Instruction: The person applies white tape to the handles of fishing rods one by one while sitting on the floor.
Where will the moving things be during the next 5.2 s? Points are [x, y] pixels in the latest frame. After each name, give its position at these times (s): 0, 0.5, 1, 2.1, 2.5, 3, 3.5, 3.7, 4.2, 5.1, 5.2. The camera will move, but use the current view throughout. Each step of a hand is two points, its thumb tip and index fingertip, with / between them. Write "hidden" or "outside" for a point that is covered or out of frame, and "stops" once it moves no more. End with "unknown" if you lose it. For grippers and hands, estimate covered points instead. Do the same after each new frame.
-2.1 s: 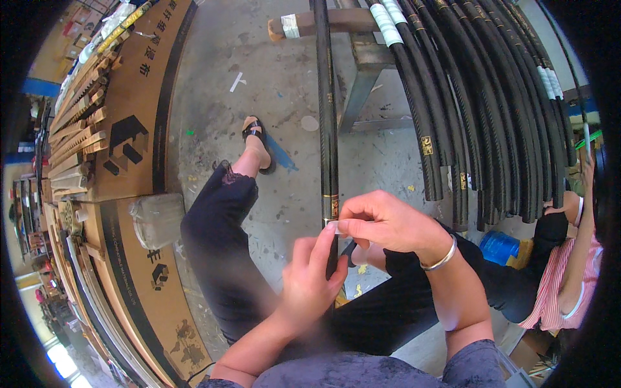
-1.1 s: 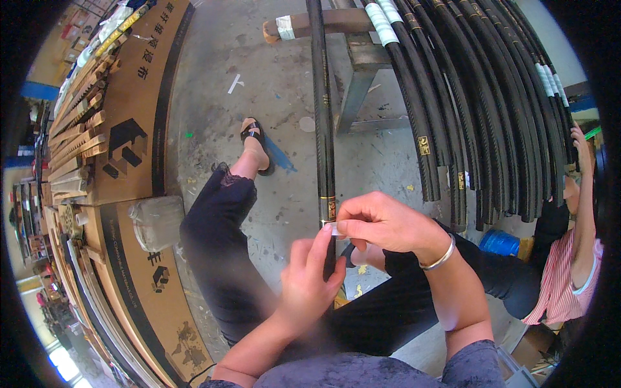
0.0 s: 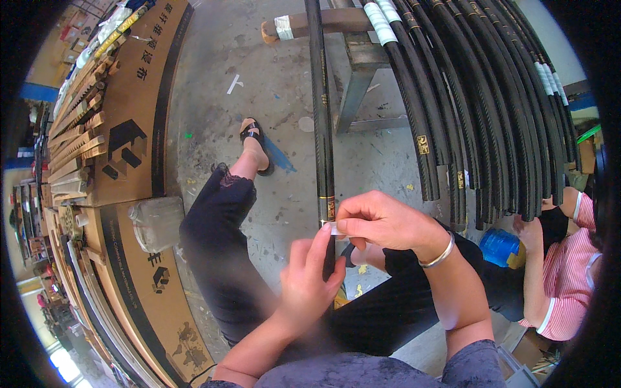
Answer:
black fishing rod with gold lettering: [324, 145] [324, 146] [323, 147] [317, 133] [306, 137] [312, 148] stops
small roll of white tape: [338, 229] [338, 228] [335, 228] [345, 220] [334, 227] [336, 241] [337, 244] [340, 248] [346, 245] stops
left hand: [339, 260]/[326, 224] [339, 260]/[326, 223] [336, 261]/[320, 223] [322, 249]/[308, 209] [310, 249]/[289, 214] [309, 251]/[292, 222] [306, 251]/[294, 223] [305, 248]/[295, 222] [306, 250]/[292, 222] [308, 255]/[281, 230] [308, 256]/[281, 234]
right hand: [339, 226]/[347, 237] [340, 227]/[345, 237] [336, 227]/[342, 233] [342, 224]/[337, 221] [328, 232]/[324, 229] [332, 244]/[329, 248] [331, 249]/[327, 246] [325, 256]/[322, 247] [329, 253]/[325, 245] [333, 249]/[328, 235] [333, 249]/[330, 232]

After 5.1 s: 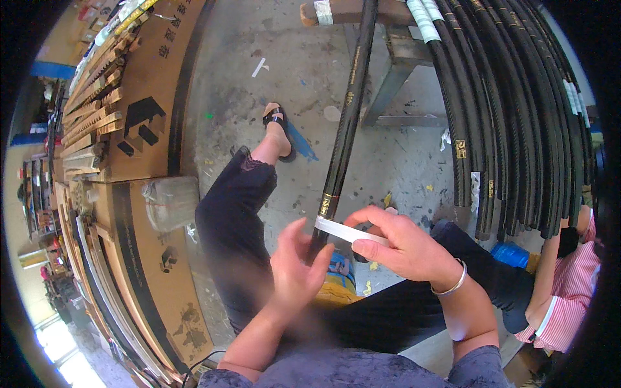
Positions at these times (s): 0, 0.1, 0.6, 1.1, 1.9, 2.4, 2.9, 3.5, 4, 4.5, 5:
left hand: [328, 248]/[304, 220] [328, 249]/[303, 224] [326, 249]/[313, 239] [322, 248]/[317, 237] [317, 244]/[319, 235] [326, 245]/[322, 234] [323, 242]/[324, 241] [319, 241]/[309, 229] [320, 244]/[307, 232] [316, 241]/[307, 232] [317, 240]/[310, 232]

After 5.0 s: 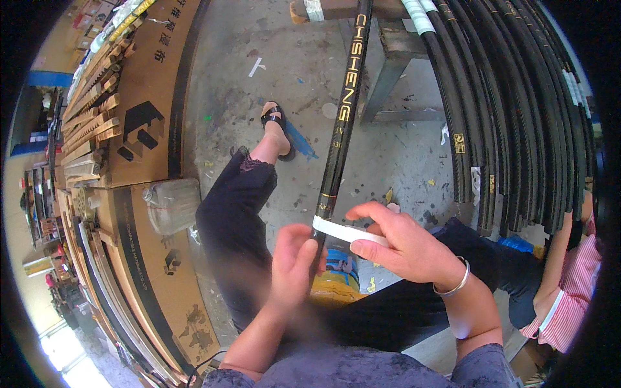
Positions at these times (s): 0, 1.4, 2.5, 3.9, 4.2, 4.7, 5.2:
black fishing rod with gold lettering: [341, 139] [342, 140] [343, 140] [346, 139] [350, 135] [355, 129] [355, 128]
small roll of white tape: [374, 241] [374, 242] [372, 240] [373, 238] [372, 236] [365, 226] [356, 223]
left hand: [316, 240]/[309, 232] [329, 245]/[320, 241] [323, 243]/[316, 236] [313, 239]/[325, 238] [318, 237]/[328, 235] [340, 248]/[330, 229] [336, 250]/[330, 233]
right hand: [355, 246]/[357, 219] [354, 250]/[357, 221] [354, 248]/[357, 220] [356, 245]/[356, 221] [355, 243]/[356, 224] [350, 228]/[355, 221] [346, 227]/[349, 222]

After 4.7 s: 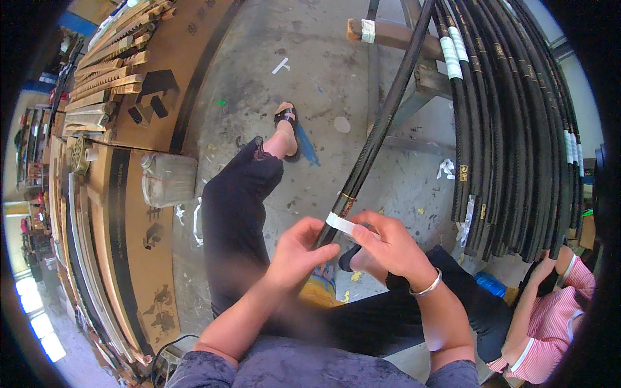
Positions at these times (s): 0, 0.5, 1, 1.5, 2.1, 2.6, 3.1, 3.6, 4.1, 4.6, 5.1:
black fishing rod with gold lettering: [374, 144] [374, 143] [375, 140] [379, 134] [371, 127] [371, 132] [373, 135] [382, 137] [374, 132] [375, 133] [380, 132]
small roll of white tape: [365, 233] [356, 229] [349, 224] [336, 218] [344, 198] [340, 202] [343, 199] [343, 205] [343, 201] [340, 209] [339, 209]
left hand: [338, 248]/[331, 230] [335, 249]/[330, 234] [324, 241]/[322, 231] [329, 262]/[323, 238] [353, 248]/[346, 224] [343, 243]/[341, 235] [348, 247]/[344, 236] [343, 249]/[343, 235] [343, 248]/[341, 235] [345, 249]/[347, 237] [343, 245]/[340, 232]
right hand: [353, 231]/[354, 227] [347, 230]/[348, 227] [339, 224]/[337, 223] [339, 219]/[336, 218] [350, 192]/[345, 192] [349, 200]/[341, 198] [351, 201]/[343, 195] [352, 206]/[343, 199] [352, 205]/[345, 197] [350, 209]/[341, 201] [349, 212]/[340, 202]

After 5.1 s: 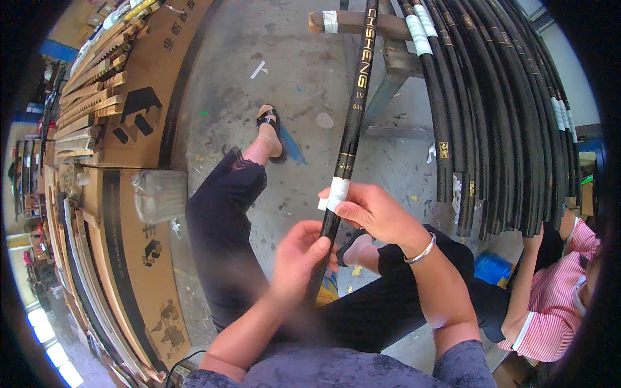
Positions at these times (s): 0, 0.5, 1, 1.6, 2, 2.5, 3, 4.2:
black fishing rod with gold lettering: [355, 120] [350, 121] [356, 120] [352, 117] [347, 113] [354, 111] [351, 109] [343, 113]
small roll of white tape: [323, 204] [324, 203] [324, 210] [324, 211] [322, 211] [324, 212] [324, 210] [350, 224]
left hand: [331, 239]/[327, 228] [336, 240]/[331, 226] [335, 242]/[332, 225] [337, 240]/[335, 226] [340, 239]/[337, 225] [331, 238]/[326, 223] [340, 242]/[330, 217] [327, 237]/[316, 214]
right hand: [332, 206]/[324, 197] [331, 207]/[324, 196] [336, 209]/[328, 201] [335, 213]/[327, 203] [333, 214]/[327, 205] [333, 218]/[330, 208] [332, 220]/[330, 210] [342, 229]/[349, 219]

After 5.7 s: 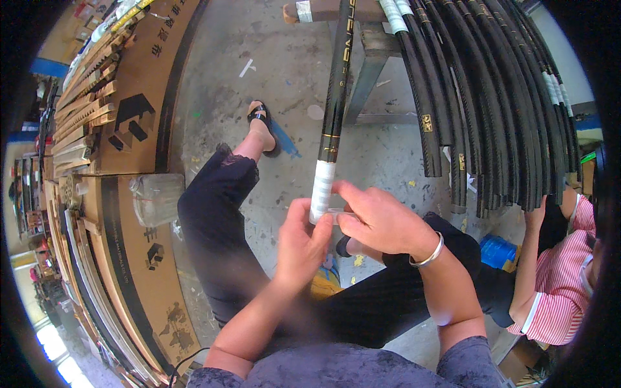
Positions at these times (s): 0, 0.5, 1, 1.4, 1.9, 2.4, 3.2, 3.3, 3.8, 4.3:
black fishing rod with gold lettering: [335, 107] [329, 103] [289, 53] [303, 60] outside outside stops
small roll of white tape: [337, 213] [335, 208] [338, 196] [343, 200] [343, 196] [342, 193] [341, 195] [341, 197] [351, 193] [360, 190]
black fishing rod with gold lettering: hidden hidden hidden hidden [408, 5] [408, 5] [416, 3] [419, 2] [344, 44] [337, 90]
left hand: [328, 214]/[322, 208] [323, 213]/[316, 207] [291, 202]/[304, 162] [297, 187]/[318, 171] [344, 32]/[355, 45] [383, 32]/[370, 37] [450, 37]/[435, 36] [457, 30]/[448, 31] [381, 129]/[368, 115] [359, 187]/[339, 156]
right hand: [343, 217]/[335, 191] [335, 218]/[329, 189] [343, 199]/[339, 172] [347, 205]/[344, 179] [339, 199]/[339, 173] [340, 202]/[341, 168] [337, 206]/[341, 174] [336, 207]/[343, 183] [335, 202]/[336, 183] [354, 196]/[357, 172]

